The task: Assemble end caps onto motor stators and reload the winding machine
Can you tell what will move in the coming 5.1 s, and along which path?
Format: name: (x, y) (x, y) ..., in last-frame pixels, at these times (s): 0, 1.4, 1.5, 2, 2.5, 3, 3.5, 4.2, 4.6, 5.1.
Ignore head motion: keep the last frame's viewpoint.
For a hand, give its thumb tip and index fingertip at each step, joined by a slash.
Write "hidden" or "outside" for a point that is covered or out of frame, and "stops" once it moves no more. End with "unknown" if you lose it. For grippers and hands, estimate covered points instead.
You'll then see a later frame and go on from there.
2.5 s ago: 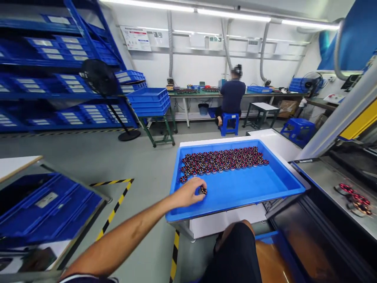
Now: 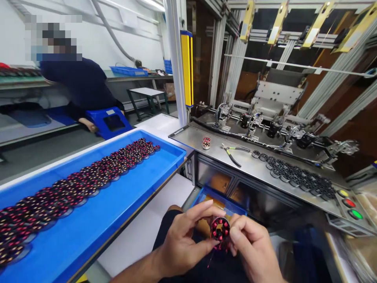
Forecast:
round motor stator with red and copper windings: (220, 229) (231, 238) (229, 235) (235, 236) (232, 233) (231, 239) (230, 237) (229, 239) stops
left hand: (215, 241)/(210, 203) (238, 260)/(230, 212) (237, 256)/(230, 211) (235, 253)/(237, 216) (245, 256)/(239, 223) (238, 248)/(239, 226) (236, 250)/(238, 225) (235, 254)/(238, 225) (233, 257)/(240, 228) (233, 256)/(238, 229)
right hand: (232, 228)/(235, 250) (240, 247)/(242, 265) (241, 258)/(243, 276) (247, 238)/(250, 248) (246, 241)/(246, 253) (247, 231)/(243, 241) (246, 226)/(242, 237) (245, 240)/(243, 251) (245, 246)/(244, 239) (249, 258)/(247, 250)

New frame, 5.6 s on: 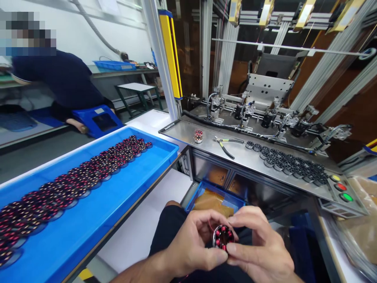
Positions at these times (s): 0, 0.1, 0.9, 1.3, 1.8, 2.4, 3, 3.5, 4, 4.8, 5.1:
round motor stator with red and copper windings: (223, 237) (223, 234) (225, 229) (228, 222) (228, 231) (232, 224) (232, 230) (230, 227) (233, 230) (219, 237) (218, 230)
left hand: (229, 261)/(233, 232) (230, 258)/(232, 228) (235, 253)/(222, 219) (223, 235)/(231, 220) (208, 253)/(208, 230) (232, 245)/(231, 220) (233, 244)/(236, 220) (230, 266)/(231, 241) (233, 230)/(234, 226) (196, 222)/(213, 209) unknown
right hand: (229, 252)/(226, 250) (231, 246)/(230, 247) (237, 232)/(234, 235) (241, 230)/(236, 231) (242, 229)/(238, 235) (247, 234)/(242, 237) (240, 223)/(238, 238) (243, 224)/(241, 235) (252, 246)/(253, 225) unknown

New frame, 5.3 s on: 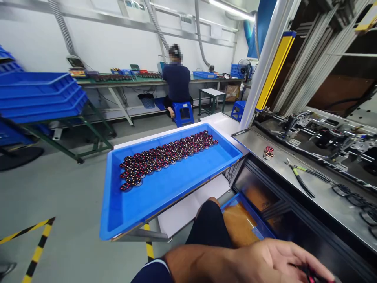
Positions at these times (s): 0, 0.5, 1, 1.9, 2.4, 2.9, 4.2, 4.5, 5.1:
round motor stator with red and copper windings: outside outside outside (339, 278) outside outside outside outside (293, 261)

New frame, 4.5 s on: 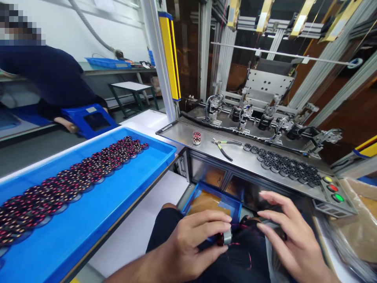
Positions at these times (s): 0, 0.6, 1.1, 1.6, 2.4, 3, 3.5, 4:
green-handled cutting pliers: (223, 146) (223, 146) (220, 145) (238, 151) (227, 245) stops
round motor stator with red and copper windings: (224, 237) (195, 223) (178, 207) (183, 210) (209, 212) (209, 218) (209, 220) (210, 226)
left hand: (224, 247)/(235, 229) (198, 241)/(200, 214) (177, 209)/(185, 198) (184, 208)/(188, 200) (213, 224)/(213, 204) (208, 221)/(213, 209) (207, 226)/(213, 216) (209, 230)/(214, 219)
right hand: (262, 228)/(256, 221) (230, 199)/(228, 198) (219, 153)/(222, 143) (240, 155)/(234, 150) (223, 267)/(222, 232) (230, 261)/(223, 231) (226, 262)/(220, 233) (227, 260)/(221, 227)

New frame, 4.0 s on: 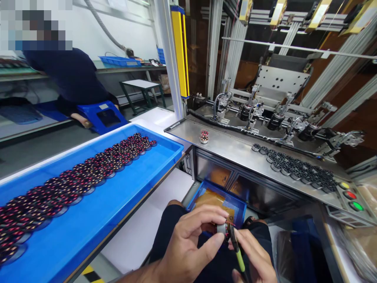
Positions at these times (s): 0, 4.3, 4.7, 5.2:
green-handled cutting pliers: (237, 250) (223, 145) (231, 147) (231, 147)
left hand: (221, 235)/(227, 224) (44, 222)/(39, 205) (168, 140)/(171, 132) (208, 143)/(207, 133)
right hand: (236, 266)/(232, 232) (228, 139)/(233, 143) (238, 137)/(241, 141) (233, 143)/(236, 145)

